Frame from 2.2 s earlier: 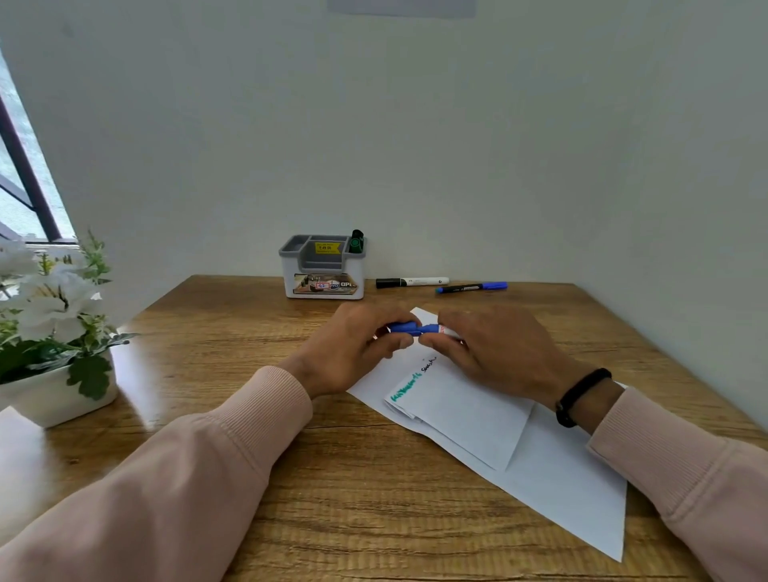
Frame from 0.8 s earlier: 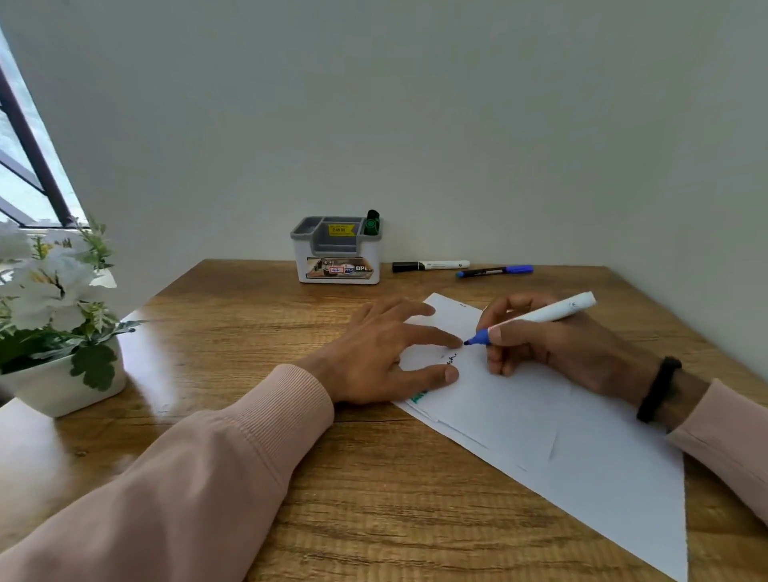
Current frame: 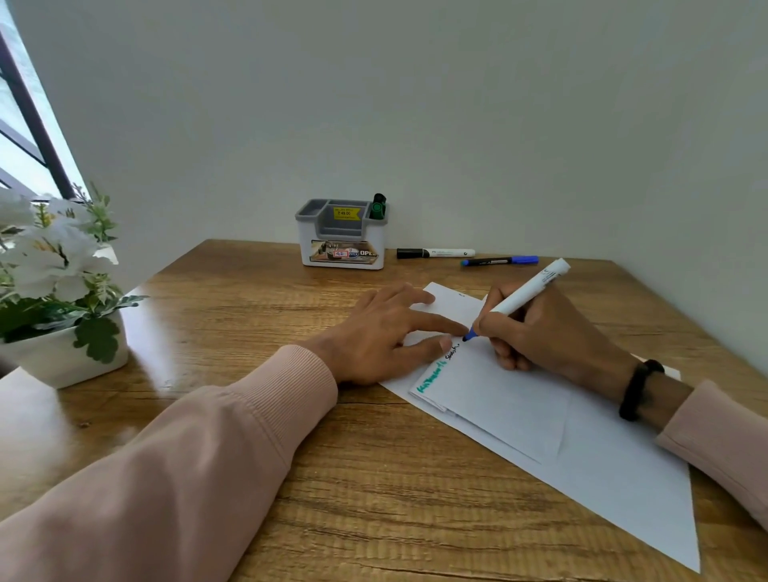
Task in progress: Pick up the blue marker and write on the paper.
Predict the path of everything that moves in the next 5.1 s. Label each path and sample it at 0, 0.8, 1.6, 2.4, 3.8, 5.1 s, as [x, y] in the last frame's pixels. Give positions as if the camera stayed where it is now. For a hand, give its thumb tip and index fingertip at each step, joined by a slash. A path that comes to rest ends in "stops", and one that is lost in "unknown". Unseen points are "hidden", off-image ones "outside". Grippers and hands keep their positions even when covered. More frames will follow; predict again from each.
white marker with blue tip: [521, 296] [515, 298] [519, 298] [520, 296] [533, 289] [538, 299]
left hand: [446, 337]/[464, 325] [451, 343]/[464, 323] [450, 344]/[464, 323] [451, 343]/[463, 321] [451, 344]/[464, 322] [405, 308]/[412, 293]
right hand: [479, 320]/[493, 331] [474, 327]/[485, 334] [476, 321]/[490, 331] [480, 318]/[492, 328] [486, 305]/[496, 318] [500, 277]/[502, 289]

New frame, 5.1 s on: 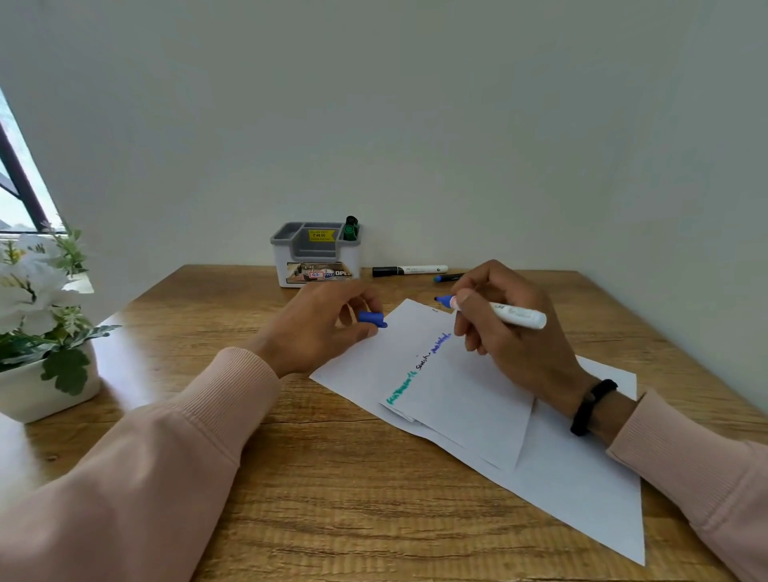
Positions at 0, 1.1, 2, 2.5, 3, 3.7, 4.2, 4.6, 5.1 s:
white marker with blue tip: [498, 312] [454, 345] [458, 322] [452, 327] [471, 304] [343, 227] [270, 227] [260, 228] [275, 232]
blue marker cap: [372, 319] [393, 321] [410, 291] [405, 299] [415, 301] [311, 227] [250, 223] [248, 225] [274, 230]
left hand: [377, 326]/[382, 311] [393, 329]/[402, 307] [396, 295]/[405, 284] [387, 296]/[400, 294] [401, 301]/[401, 298] [306, 225]/[295, 216] [246, 223]/[231, 205] [245, 227]/[237, 205] [251, 226]/[248, 202]
right hand: [462, 293]/[464, 304] [425, 338]/[422, 325] [433, 317]/[440, 306] [426, 323]/[434, 310] [444, 293]/[454, 307] [437, 306]/[440, 298] [428, 316]/[430, 308] [416, 340]/[419, 317] [409, 349]/[409, 319]

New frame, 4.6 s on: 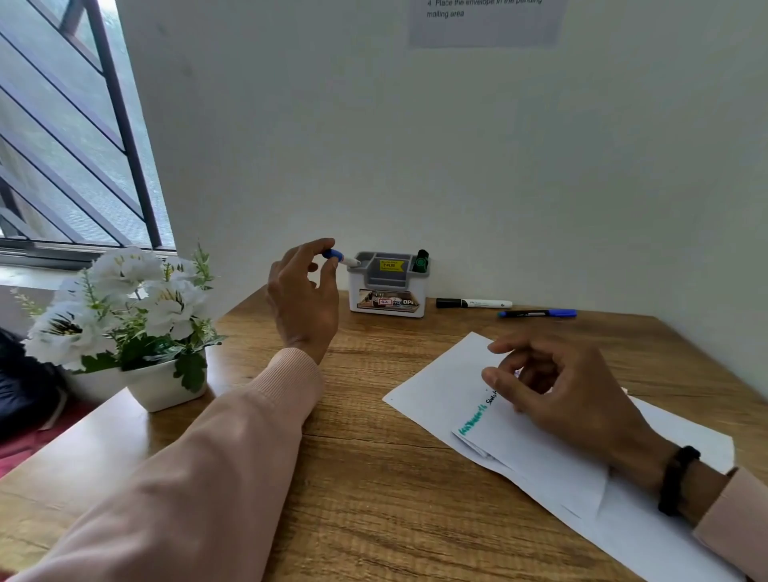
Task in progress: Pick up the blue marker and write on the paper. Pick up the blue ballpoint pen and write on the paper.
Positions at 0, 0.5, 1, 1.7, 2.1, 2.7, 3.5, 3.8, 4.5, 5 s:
blue marker cap: [332, 254] [353, 259] stops
black and blue ballpoint pen: [538, 313] [538, 313] [538, 313] [530, 315] [562, 282] [553, 352] [592, 354] [572, 366] [548, 346] [547, 346]
blue pen cap: [562, 313] [562, 313] [562, 313] hidden hidden [499, 357] [468, 351] [459, 377] [454, 369] [453, 368]
folded white paper with writing: [538, 444] [538, 444] [538, 444] [538, 444] [538, 444] [538, 444] [538, 444] [515, 463] stops
left hand: [334, 257]/[329, 237] [338, 256]/[338, 235] [406, 283]/[404, 276] [470, 356]/[479, 346] [461, 332]/[466, 314] [495, 357]/[496, 341] [459, 354]/[478, 365] [495, 390]/[505, 367] [485, 372]/[501, 368] [485, 371]/[499, 364]
right hand: [490, 375]/[493, 352] [483, 383]/[484, 354] [486, 376]/[488, 351] [550, 325]/[532, 309] [557, 300]/[562, 297] [519, 338]/[495, 355] [535, 364]/[537, 368] [517, 385]/[517, 388] [505, 371]/[511, 379] [504, 370]/[513, 379]

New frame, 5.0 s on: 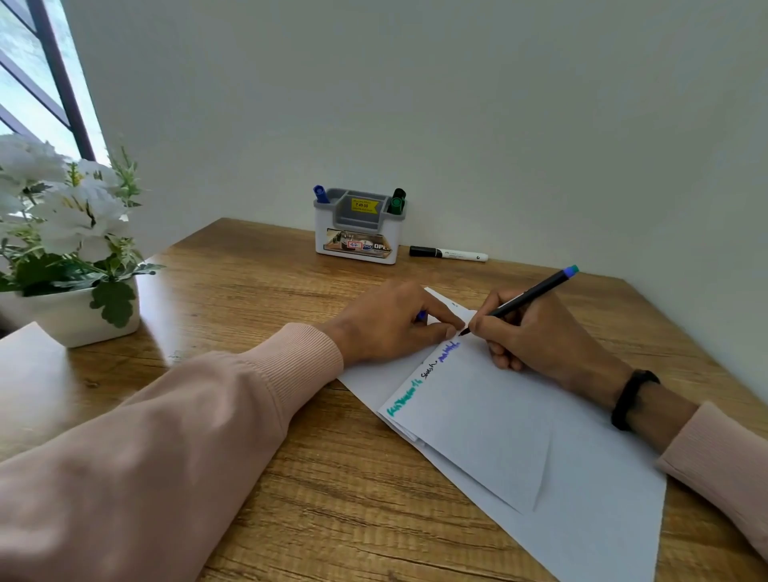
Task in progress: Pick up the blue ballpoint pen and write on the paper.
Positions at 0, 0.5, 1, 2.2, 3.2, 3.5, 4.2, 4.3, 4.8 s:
black and blue ballpoint pen: [522, 299] [521, 300] [519, 301] [523, 297] [535, 293] [561, 284] [509, 319] [507, 323] [513, 335]
blue pen cap: [422, 317] [421, 317] [421, 316] [420, 315] [420, 316] [418, 303] [429, 306] [429, 308] [444, 316]
left hand: [455, 322]/[470, 315] [454, 322]/[467, 316] [453, 322]/[466, 315] [454, 323]/[463, 316] [455, 325]/[463, 317] [454, 314]/[461, 300] [454, 324]/[446, 330] [453, 325]/[449, 330] [453, 332]/[499, 257]
right hand: [474, 321]/[483, 330] [474, 322]/[483, 332] [475, 321]/[481, 332] [480, 318]/[489, 331] [488, 309]/[492, 321] [503, 286]/[507, 291] [491, 289]/[451, 298] [483, 297]/[451, 299] [466, 311]/[437, 311]

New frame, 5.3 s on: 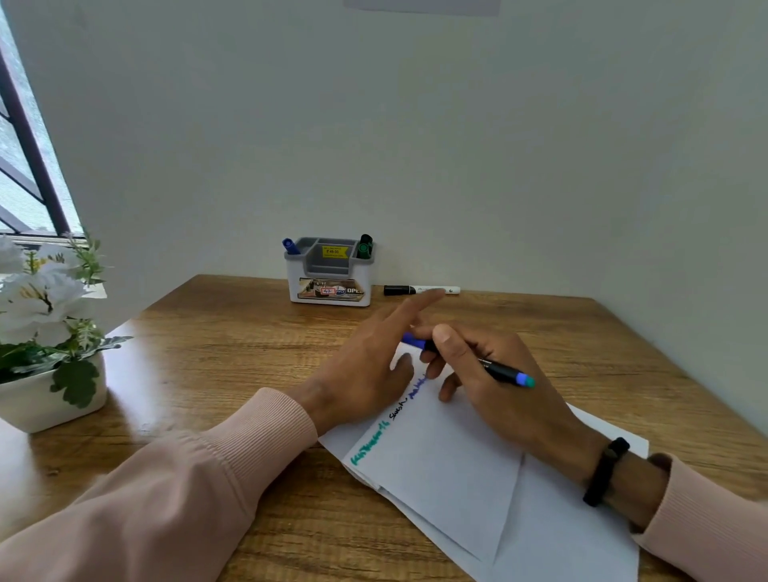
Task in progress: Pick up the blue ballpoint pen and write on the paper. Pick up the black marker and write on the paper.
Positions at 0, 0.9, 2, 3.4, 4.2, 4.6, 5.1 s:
black and blue ballpoint pen: [474, 362] [475, 356] [450, 361] [306, 230] [297, 247] stops
blue pen cap: [414, 341] [438, 310] [440, 314] [312, 220] [296, 246] stops
left hand: [410, 356]/[437, 287] [500, 407]/[438, 265] [467, 423]/[454, 263] [399, 335]/[392, 339] [400, 331]/[393, 334] [399, 332]/[394, 337] [389, 306]/[391, 269]
right hand: [442, 326]/[415, 334] [449, 329]/[433, 325] [446, 327]/[445, 310] [298, 221]/[301, 210] [431, 273]/[429, 261] [448, 299]/[447, 294] [457, 304]/[447, 298]

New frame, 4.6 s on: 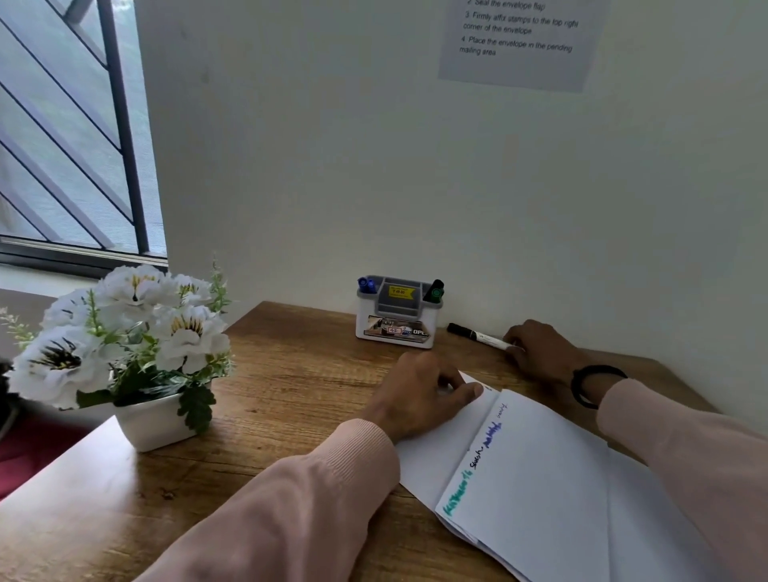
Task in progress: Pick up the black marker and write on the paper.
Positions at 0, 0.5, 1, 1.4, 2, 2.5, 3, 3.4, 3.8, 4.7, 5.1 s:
white marker with black tip: [486, 340] [517, 349] [597, 378] [601, 382] [593, 407] [605, 396] [603, 394] [543, 379] [548, 396] [595, 361] [585, 394]
black marker cap: [460, 330] [472, 339] [513, 375] [520, 393] [502, 400] [517, 410] [521, 403] [490, 373] [521, 387] hidden hidden
folded white paper with writing: [534, 486] [534, 486] [534, 486] [534, 486] [534, 486] [534, 486] [534, 486] [534, 486] [534, 486] [534, 486] [537, 541]
left hand: [480, 382]/[469, 385] [475, 356]/[475, 319] [525, 383]/[528, 363] [539, 402]/[541, 392] [534, 408]/[524, 401] [543, 422]/[535, 417] [536, 414]/[525, 415] [513, 378]/[516, 375] [526, 381]/[525, 398] [513, 405]/[511, 394] [534, 448]/[521, 438]
right hand: [510, 349]/[507, 342] [542, 360]/[532, 353] [561, 363]/[543, 383] [540, 369]/[540, 399] [521, 391]/[526, 409] [534, 395]/[545, 430] [539, 380]/[540, 420] [530, 387]/[530, 349] [528, 397]/[532, 396] [559, 365]/[552, 340] [541, 398]/[536, 399]

